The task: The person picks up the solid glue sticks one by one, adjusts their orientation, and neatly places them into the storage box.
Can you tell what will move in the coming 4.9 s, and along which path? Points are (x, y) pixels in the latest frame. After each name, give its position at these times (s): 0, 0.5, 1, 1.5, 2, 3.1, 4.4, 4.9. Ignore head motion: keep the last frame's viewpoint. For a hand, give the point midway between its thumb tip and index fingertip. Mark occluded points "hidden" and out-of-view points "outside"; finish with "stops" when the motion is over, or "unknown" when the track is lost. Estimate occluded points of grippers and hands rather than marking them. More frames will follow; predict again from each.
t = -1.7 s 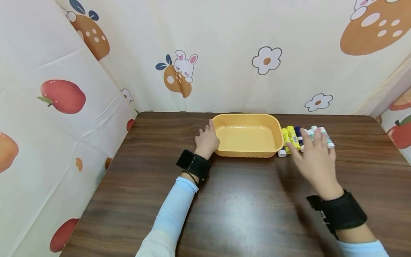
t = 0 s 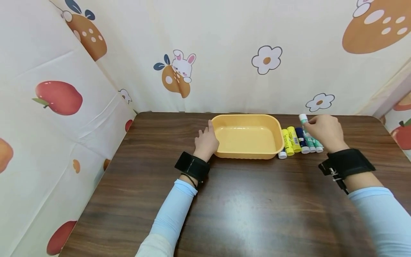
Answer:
green and white glue stick: (306, 124) (281, 124) (267, 125) (268, 132) (269, 138) stops
green and white glue stick: (319, 144) (319, 144) (319, 144) (319, 144) (319, 144) (320, 137) (270, 130) (259, 131)
right hand: (309, 125) (283, 125) (272, 131) (266, 136) (295, 117) (325, 139) (272, 129) (264, 136)

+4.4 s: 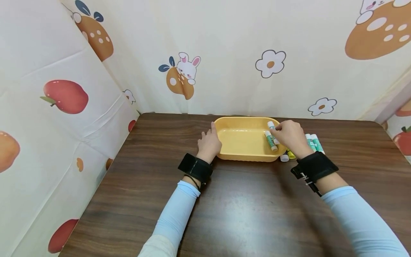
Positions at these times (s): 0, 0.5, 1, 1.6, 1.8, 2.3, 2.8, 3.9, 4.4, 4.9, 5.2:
green and white glue stick: (274, 132) (263, 133) (262, 136) (266, 142) stops
green and white glue stick: (318, 144) (318, 144) (318, 144) (318, 144) (318, 144) (318, 144) (318, 144) (304, 135) (284, 131) (265, 139) (262, 139)
right hand: (275, 132) (267, 138) (266, 140) (283, 125) (301, 126) (320, 140) (321, 147) (306, 134) (287, 133) (270, 140) (265, 143)

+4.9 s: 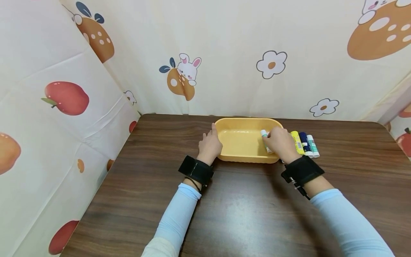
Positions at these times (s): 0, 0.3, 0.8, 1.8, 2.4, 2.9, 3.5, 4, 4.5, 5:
green and white glue stick: (313, 146) (313, 146) (313, 146) hidden (314, 146) (317, 144) (295, 132) (271, 136) (260, 142) (256, 147)
right hand: (271, 141) (266, 144) (264, 144) (306, 131) (319, 146) (321, 143) (297, 133) (273, 137) (262, 143) (260, 147)

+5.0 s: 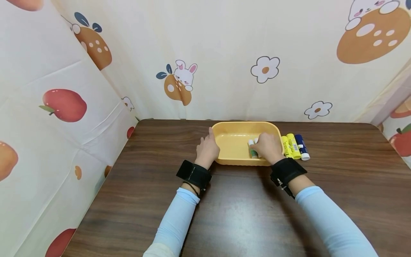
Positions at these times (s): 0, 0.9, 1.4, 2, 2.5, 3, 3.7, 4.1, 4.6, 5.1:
dark blue glue stick: (302, 147) (302, 147) (302, 147) (305, 148) (302, 143) (281, 137) (255, 141) (246, 148) stops
right hand: (257, 149) (286, 134) (306, 140) (307, 150) (303, 142) (283, 136) (256, 141) (249, 148) (254, 142) (286, 127)

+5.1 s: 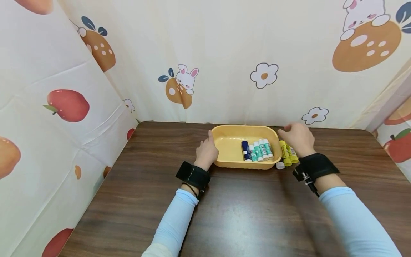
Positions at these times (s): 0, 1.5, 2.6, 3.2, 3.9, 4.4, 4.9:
yellow glue stick: (293, 154) (292, 150) (277, 138) (253, 142) (238, 150) stops
right hand: (283, 131) (295, 150) (279, 137) (254, 142) (240, 150) (261, 130) (292, 140)

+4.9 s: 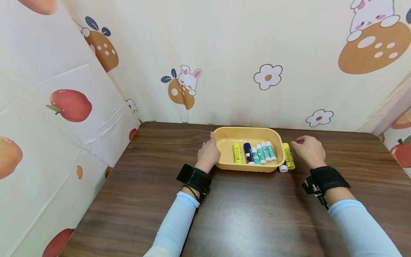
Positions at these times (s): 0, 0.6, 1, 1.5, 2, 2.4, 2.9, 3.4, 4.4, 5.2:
yellow glue stick: (289, 156) (291, 155) (293, 145) (277, 141) (244, 145) (232, 150) stops
dark blue glue stick: (283, 166) (283, 166) (283, 166) (283, 166) (283, 166) (283, 166) (283, 166) (283, 166) (291, 157) (281, 142)
right hand: (296, 142) (293, 154) (295, 144) (278, 140) (247, 145) (233, 148) (237, 151) unknown

